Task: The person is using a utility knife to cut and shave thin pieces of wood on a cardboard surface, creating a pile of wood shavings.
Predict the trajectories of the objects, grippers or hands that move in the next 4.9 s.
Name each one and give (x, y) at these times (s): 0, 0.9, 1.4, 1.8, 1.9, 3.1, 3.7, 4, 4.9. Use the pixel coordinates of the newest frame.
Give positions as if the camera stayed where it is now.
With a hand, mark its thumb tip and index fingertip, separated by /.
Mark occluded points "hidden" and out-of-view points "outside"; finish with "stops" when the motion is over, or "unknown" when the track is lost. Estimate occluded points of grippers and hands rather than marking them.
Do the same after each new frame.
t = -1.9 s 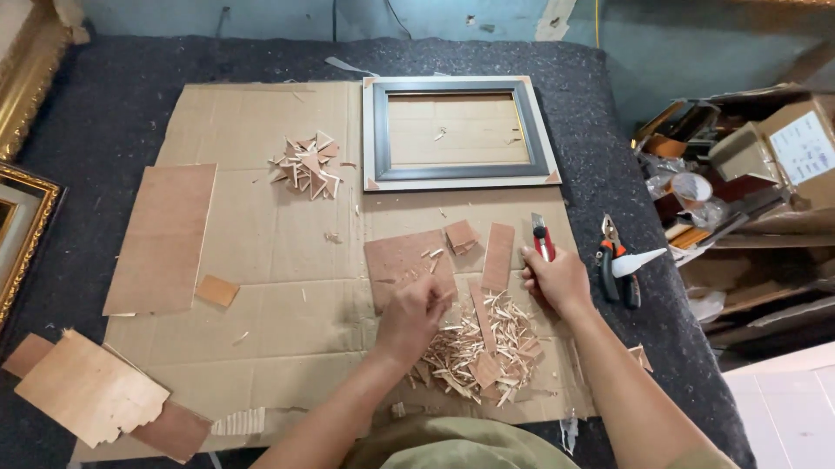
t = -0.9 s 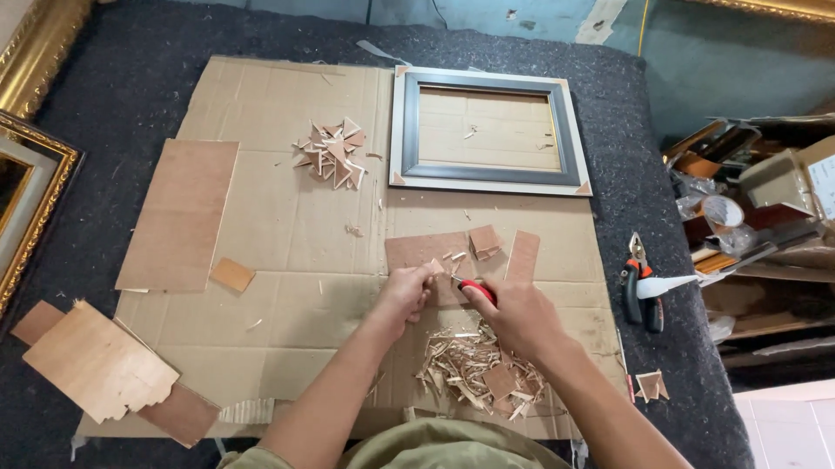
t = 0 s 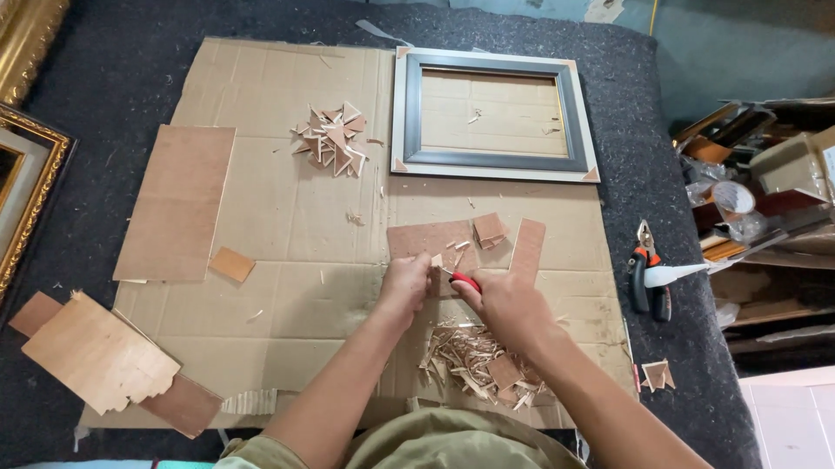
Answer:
red utility knife: (466, 283) (466, 279) (462, 270) (464, 276) (459, 270) (508, 281) (503, 279) (498, 288) (452, 273)
small triangular wood piece: (436, 262) (436, 261) (437, 262) (438, 263) (438, 263) (464, 273) (460, 256) (457, 254) (431, 264)
left hand: (430, 259)/(430, 274) (430, 261)/(435, 275) (430, 260)/(432, 275) (431, 260)/(432, 275) (432, 259)/(432, 275) (485, 285)/(470, 280) (460, 264)/(459, 271) (465, 257)/(457, 246) (432, 269)/(430, 269)
right hand: (455, 283)/(465, 288) (455, 277)/(461, 286) (451, 267)/(473, 289) (455, 277)/(469, 288) (451, 268)/(471, 289) (480, 265)/(488, 283) (471, 266)/(479, 274) (474, 261)/(481, 271) (465, 292)/(469, 289)

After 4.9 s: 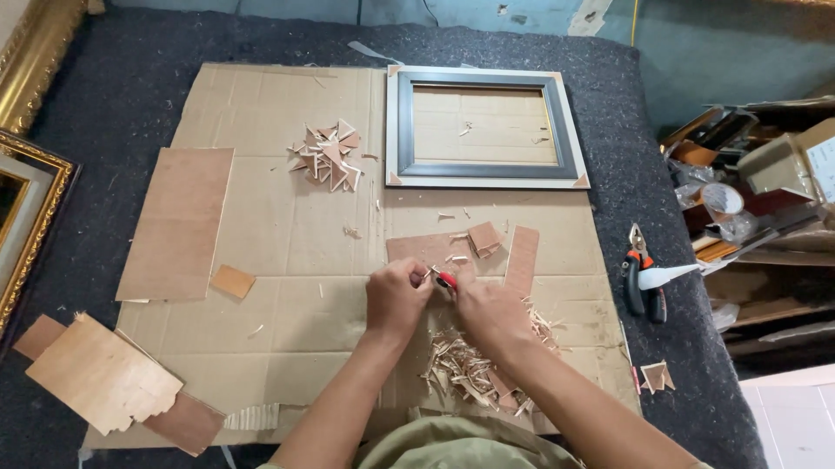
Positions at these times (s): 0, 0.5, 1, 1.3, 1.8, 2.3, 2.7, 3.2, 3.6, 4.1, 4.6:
red utility knife: (449, 281) (475, 291) (491, 270) (470, 270) (466, 291) (464, 290) (463, 289) (463, 288) (458, 285) (451, 276) (475, 299)
small triangular wood piece: (428, 274) (426, 268) (448, 256) (432, 264) (434, 273) stops
left hand: (429, 278)/(427, 278) (424, 275)/(424, 273) (428, 256)/(437, 256) (431, 260)/(441, 274) (427, 267)/(437, 274) stops
right hand: (462, 300)/(466, 297) (458, 283)/(461, 303) (463, 261)/(468, 270) (447, 277)/(455, 293) (455, 292)/(474, 308) (453, 290)/(472, 306) (453, 290)/(472, 308) (453, 288)/(471, 307) (446, 282)/(463, 301) (443, 280)/(464, 300) (462, 298)/(485, 328)

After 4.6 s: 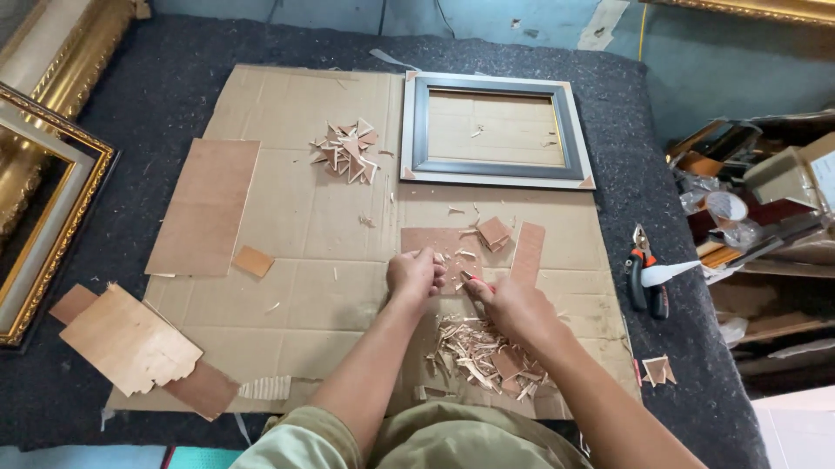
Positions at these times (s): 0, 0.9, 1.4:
red utility knife: (475, 283) (552, 236) (577, 235)
small triangular wood piece: (440, 258) (431, 250) (364, 162)
left hand: (430, 257)/(441, 264) (427, 265)/(423, 258) (350, 163)/(361, 173)
right hand: (462, 281)/(483, 313) (524, 243)/(531, 242) (554, 240)/(552, 238)

